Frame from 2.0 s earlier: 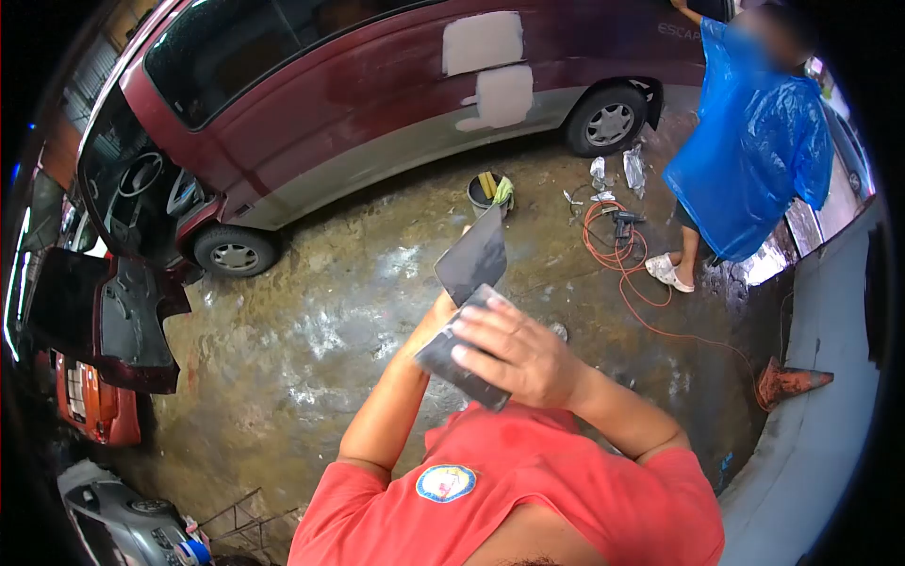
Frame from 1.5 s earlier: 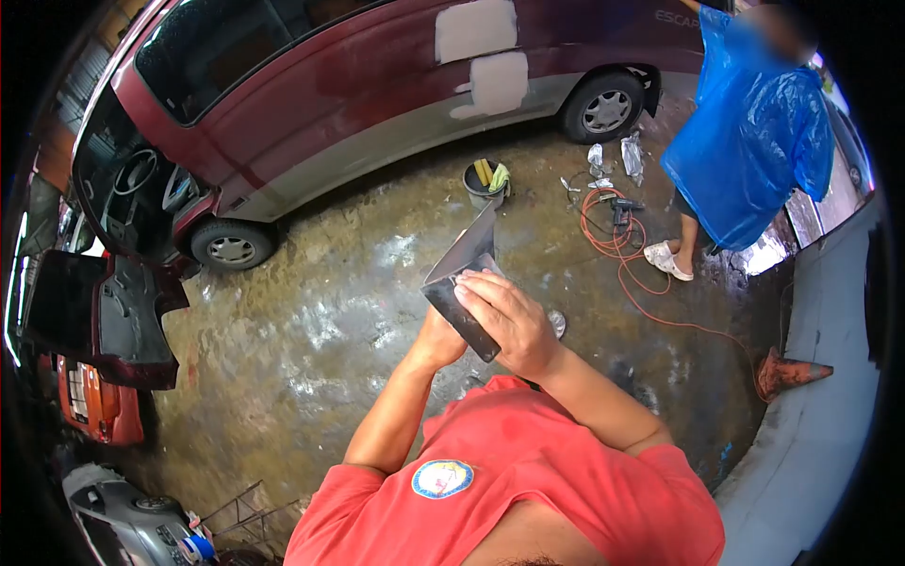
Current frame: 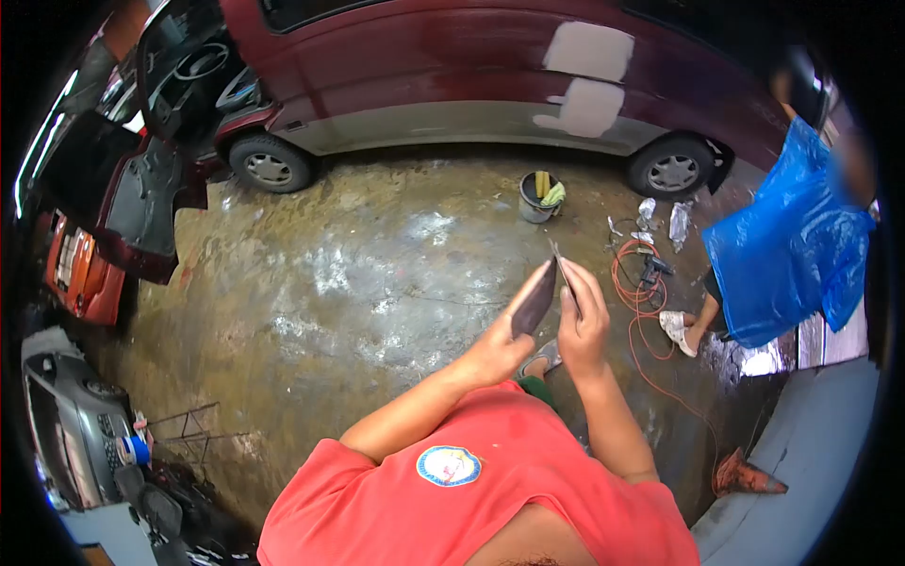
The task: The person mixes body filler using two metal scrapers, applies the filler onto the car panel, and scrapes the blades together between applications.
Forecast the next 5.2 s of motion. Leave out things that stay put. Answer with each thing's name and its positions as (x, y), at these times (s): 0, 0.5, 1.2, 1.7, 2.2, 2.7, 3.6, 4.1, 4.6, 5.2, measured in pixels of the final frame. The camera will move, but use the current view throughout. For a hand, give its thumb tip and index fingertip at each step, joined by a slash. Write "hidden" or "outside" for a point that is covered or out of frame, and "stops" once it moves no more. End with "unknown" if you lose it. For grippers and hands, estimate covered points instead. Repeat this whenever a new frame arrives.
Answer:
metal scraper blade: (534, 300) (531, 305) (526, 295) (539, 325) (531, 297) (531, 284) (517, 307) (528, 303) (529, 289) (513, 290)
darker metal scraper blade: (568, 286) (554, 308) (536, 335) (575, 307) (562, 328) (538, 333) (580, 322) (517, 347) (525, 329) (595, 341)
left hand: (537, 331)/(537, 265) (534, 341)/(537, 281) (524, 341)/(543, 277) (538, 347)/(542, 290) (527, 345)/(546, 281) (523, 343)/(541, 279) (507, 302)/(489, 271) (525, 339)/(538, 301) (520, 335)/(531, 306) (490, 279)/(510, 278)
right hand: (551, 310)/(552, 278) (545, 324)/(544, 297) (550, 336)/(549, 315) (557, 328)/(563, 304) (554, 334)/(560, 307) (548, 325)/(549, 304) (577, 337)/(568, 312) (527, 364)/(521, 338) (541, 324)/(543, 302) (589, 351)/(596, 324)

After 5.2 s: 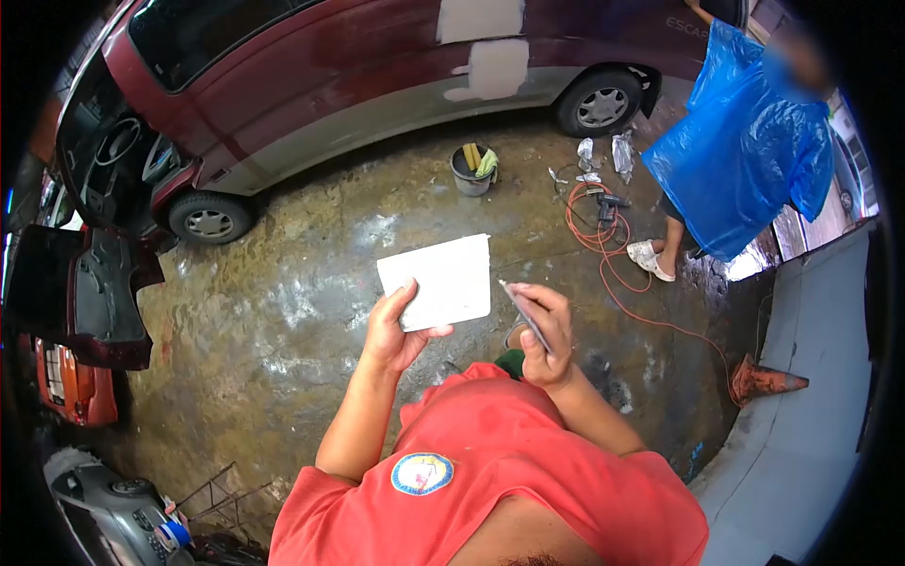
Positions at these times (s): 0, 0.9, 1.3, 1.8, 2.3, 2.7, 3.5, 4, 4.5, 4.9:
metal scraper blade: (436, 283) (448, 282) (459, 289) (499, 305) (447, 272) (452, 293) (469, 296) (465, 294) (449, 286) (453, 270)
darker metal scraper blade: (526, 316) (510, 290) (545, 250) (524, 248) (524, 322) (563, 263) (577, 326) (587, 309) (582, 300) (582, 288)
left hand: (406, 281)/(431, 271) (422, 310)/(450, 272) (440, 320)/(461, 282) (488, 327)/(496, 297) (423, 302)/(445, 269) (422, 313)/(444, 285) (440, 310)/(451, 301) (442, 303)/(446, 298) (431, 296)/(439, 293) (420, 287)/(435, 280)
right hand: (523, 328)/(521, 298) (529, 311)/(515, 281) (545, 254)/(550, 235) (534, 233)/(538, 224) (530, 316)/(538, 285) (589, 279)/(596, 256) (585, 337)/(589, 311) (600, 319)/(601, 301) (590, 313)/(592, 293) (591, 309)/(592, 288)

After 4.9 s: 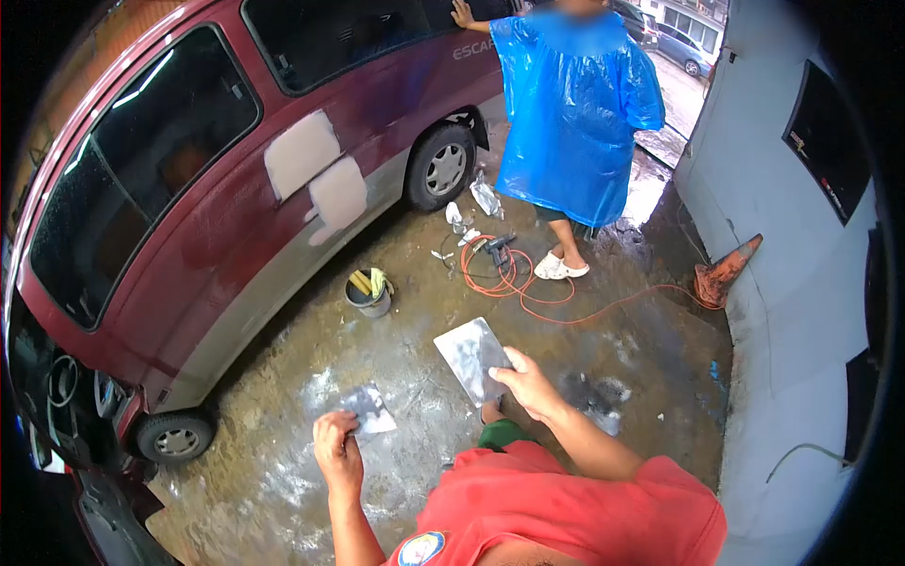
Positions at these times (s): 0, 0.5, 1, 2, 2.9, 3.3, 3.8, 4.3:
metal scraper blade: (362, 412) (339, 410) (346, 432) (277, 534) (423, 347) (417, 291) (476, 243) (433, 308)
darker metal scraper blade: (475, 361) (420, 389) (385, 414) (422, 379) (390, 355) (376, 310) (428, 266) (439, 270)
left hand: (347, 437)/(352, 428) (345, 437)/(348, 431) (364, 460)/(364, 454) (282, 561)/(271, 556) (418, 387)/(405, 368) (391, 322)/(399, 323) (441, 293)/(439, 273) (453, 302)/(455, 289)
right hand: (492, 372)/(486, 354) (466, 400)/(440, 387) (435, 421)/(405, 411) (436, 371)/(433, 365) (413, 363)/(413, 363) (404, 320)/(401, 329) (491, 252)/(463, 254) (465, 312)/(438, 281)

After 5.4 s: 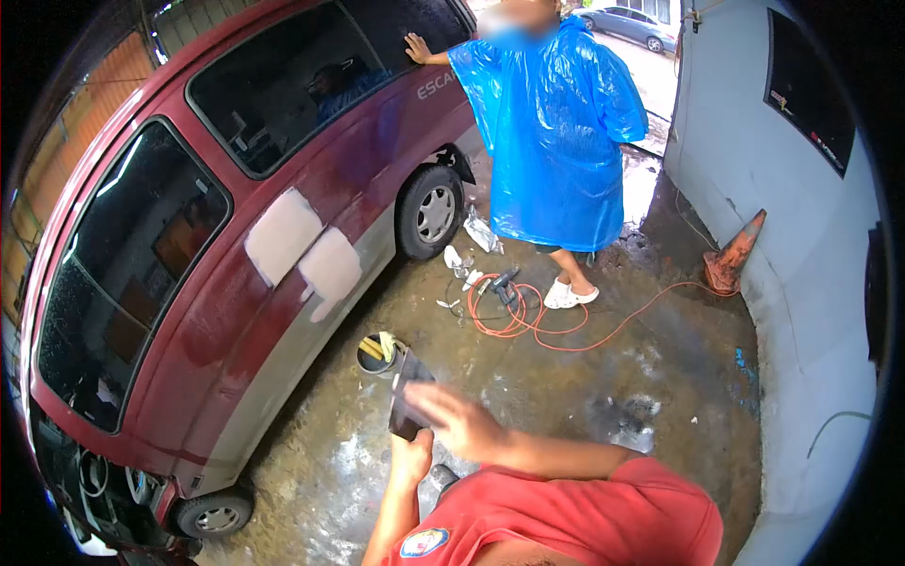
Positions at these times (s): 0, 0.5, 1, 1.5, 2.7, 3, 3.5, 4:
metal scraper blade: (416, 402) (412, 369) (427, 412) (425, 449) (416, 450) (428, 420) (451, 348) (467, 376)
darker metal scraper blade: (409, 385) (422, 410) (420, 385) (416, 379) (414, 394) (414, 393) (435, 416) (419, 419)
left hand: (426, 428)/(424, 397) (435, 434)/(415, 391) (442, 429)/(420, 381) (436, 426)/(416, 378) (432, 431)/(425, 402) (432, 435)/(417, 384) (431, 437)/(429, 404) (393, 420)/(404, 406)
right hand: (432, 430)/(409, 404) (427, 408)/(415, 380) (434, 413)/(423, 388) (447, 440)/(422, 416) (440, 437)/(414, 421) (433, 415)/(416, 392) (454, 360)/(446, 344) (472, 390)/(457, 370)

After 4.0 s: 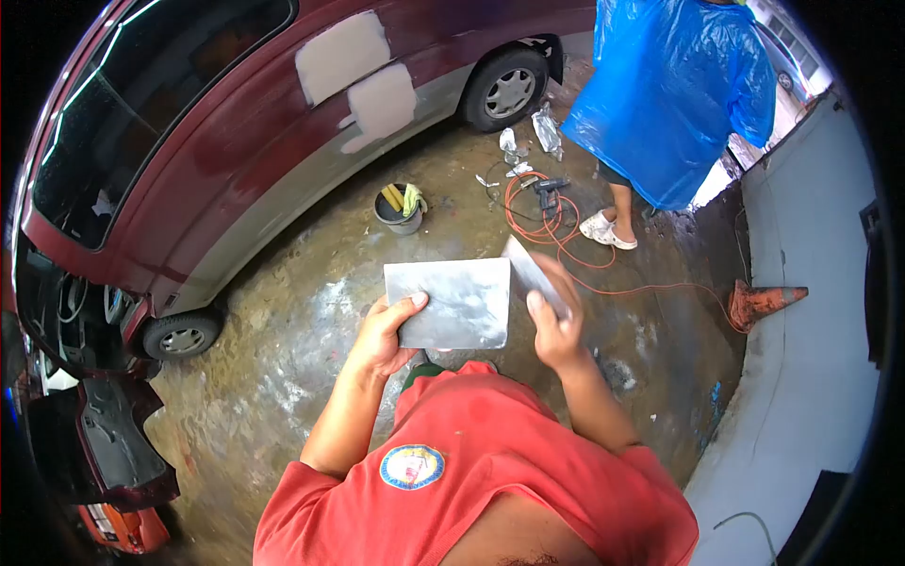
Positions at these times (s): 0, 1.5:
metal scraper blade: (533, 279) (463, 291)
darker metal scraper blade: (448, 303) (450, 284)
left hand: (419, 295)/(433, 280) (457, 326)/(456, 266)
right hand: (532, 298)/(524, 265) (468, 299)/(463, 272)

